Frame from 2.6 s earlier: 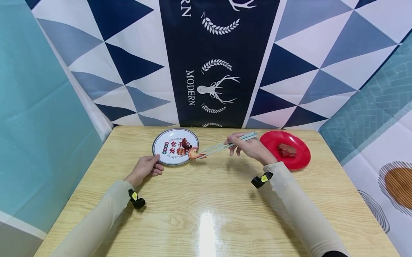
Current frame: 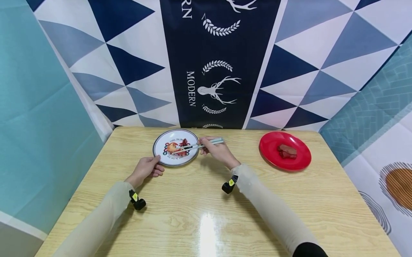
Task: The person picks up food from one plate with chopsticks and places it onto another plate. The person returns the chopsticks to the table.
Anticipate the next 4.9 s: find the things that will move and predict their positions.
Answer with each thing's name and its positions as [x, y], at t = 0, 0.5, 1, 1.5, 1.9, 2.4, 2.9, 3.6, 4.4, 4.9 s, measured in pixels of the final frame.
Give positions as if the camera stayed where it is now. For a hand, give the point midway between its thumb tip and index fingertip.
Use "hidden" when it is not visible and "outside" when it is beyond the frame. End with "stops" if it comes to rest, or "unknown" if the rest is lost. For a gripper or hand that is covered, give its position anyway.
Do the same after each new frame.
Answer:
pale blue chopsticks: [198, 146] [194, 144] [196, 144] [197, 144] [202, 143] [214, 143] [225, 147] [231, 156] [283, 150] [307, 152]
right hand: [206, 141] [203, 140] [205, 139] [205, 138] [210, 138] [223, 137] [229, 144] [237, 152] [291, 144] [315, 147]

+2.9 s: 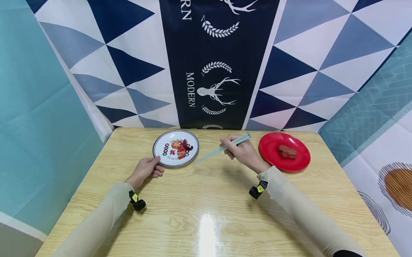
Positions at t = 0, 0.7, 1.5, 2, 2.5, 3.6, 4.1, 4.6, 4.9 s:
pale blue chopsticks: [224, 148] [231, 156] [282, 151] [306, 153] [329, 156] [331, 161] [332, 162] [324, 163] [320, 162]
right hand: [228, 145] [236, 153] [290, 144] [314, 148] [335, 152] [336, 158] [336, 159] [330, 160] [325, 160]

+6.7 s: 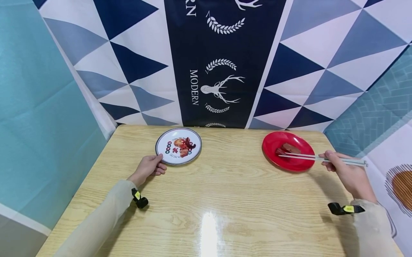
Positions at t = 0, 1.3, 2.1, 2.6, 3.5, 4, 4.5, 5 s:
pale blue chopsticks: [323, 159] [302, 153] [292, 152] [288, 151] [280, 150] [272, 148] [263, 143] [256, 142]
small glossy red-brown meat piece: [280, 151] [261, 152] [254, 154] [250, 153] [242, 155] [235, 155] [228, 151] [222, 150]
right hand: [330, 155] [311, 150] [302, 147] [298, 145] [290, 147] [281, 143] [272, 137] [265, 135]

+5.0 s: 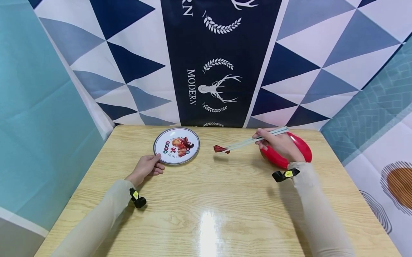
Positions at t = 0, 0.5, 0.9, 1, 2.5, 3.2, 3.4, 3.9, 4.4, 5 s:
pale blue chopsticks: [253, 141] [248, 140] [243, 140] [240, 141] [215, 145] [205, 143] [203, 142] [198, 141] [195, 142] [194, 142]
small glossy red-brown meat piece: [220, 149] [215, 149] [211, 150] [209, 151] [185, 152] [178, 149] [177, 149] [175, 148] [172, 147] [170, 145]
right hand: [262, 134] [257, 135] [251, 135] [248, 135] [224, 139] [213, 137] [211, 136] [207, 135] [204, 136] [202, 137]

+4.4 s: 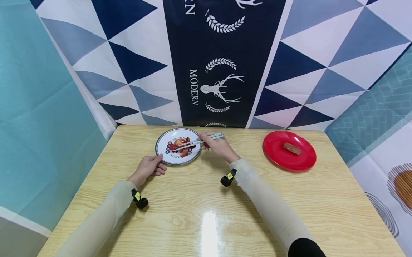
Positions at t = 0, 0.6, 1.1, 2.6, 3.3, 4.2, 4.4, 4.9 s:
pale blue chopsticks: [198, 142] [196, 142] [195, 143] [235, 143] [282, 145] [307, 148] [316, 148] [339, 153]
right hand: [206, 137] [204, 138] [202, 138] [242, 137] [291, 139] [314, 142] [324, 143] [344, 147]

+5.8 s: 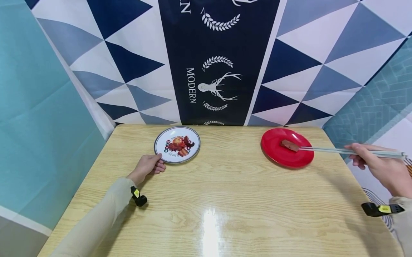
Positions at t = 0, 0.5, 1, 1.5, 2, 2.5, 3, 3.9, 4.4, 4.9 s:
pale blue chopsticks: [351, 151] [345, 153] [331, 151] [326, 152] [320, 151] [317, 148] [316, 148] [317, 148] [316, 148] [312, 149]
brown rectangular meat slab: [290, 145] [290, 145] [290, 145] [289, 144] [285, 143] [284, 142] [284, 142] [282, 145] [279, 144] [274, 146]
right hand: [354, 148] [351, 149] [338, 151] [332, 154] [326, 152] [323, 145] [323, 143] [324, 143] [323, 143] [320, 144]

